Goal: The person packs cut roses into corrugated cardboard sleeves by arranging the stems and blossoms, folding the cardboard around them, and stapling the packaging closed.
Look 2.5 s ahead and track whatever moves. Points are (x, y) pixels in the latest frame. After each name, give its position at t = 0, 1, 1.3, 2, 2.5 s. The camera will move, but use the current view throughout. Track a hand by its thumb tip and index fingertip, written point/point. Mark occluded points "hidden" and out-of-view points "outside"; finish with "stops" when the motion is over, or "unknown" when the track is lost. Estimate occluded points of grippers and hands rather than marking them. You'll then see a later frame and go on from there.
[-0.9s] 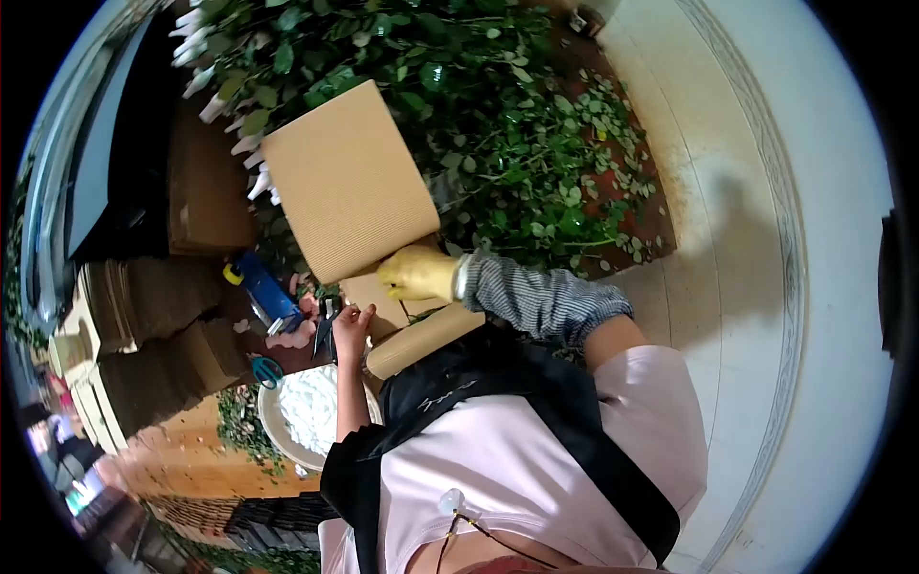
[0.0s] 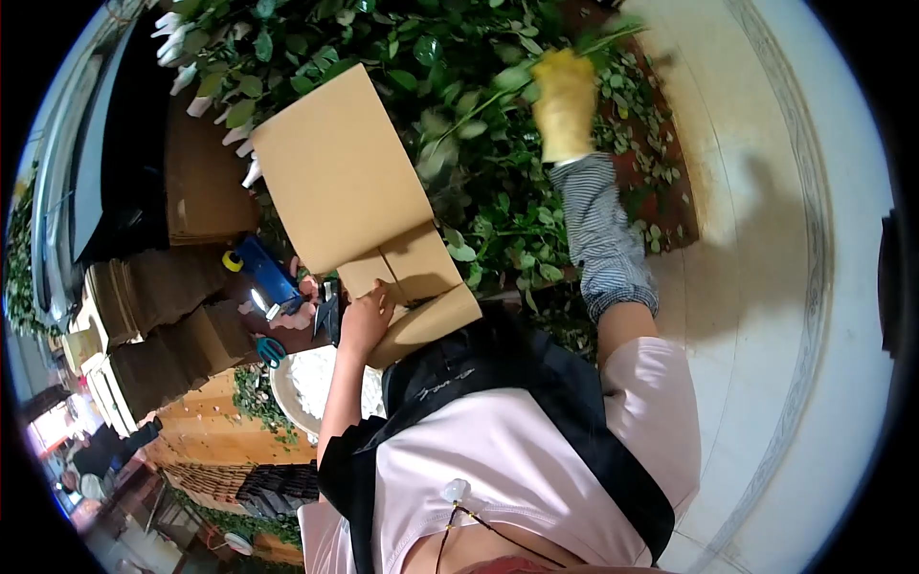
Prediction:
long-stemmed leafy rose: (510, 90) (480, 264) (486, 265) (488, 260) hidden
long-stemmed leafy rose with white net cap: hidden hidden hidden (496, 111) (473, 258)
left hand: (392, 303)/(383, 287) (385, 306)/(389, 300) (390, 315)/(388, 304) (392, 313)/(392, 307) (387, 309)/(378, 287)
right hand: (555, 85)/(542, 69) (520, 252)/(512, 247) (533, 228)/(523, 214) (602, 161)/(595, 138) (508, 255)/(503, 247)

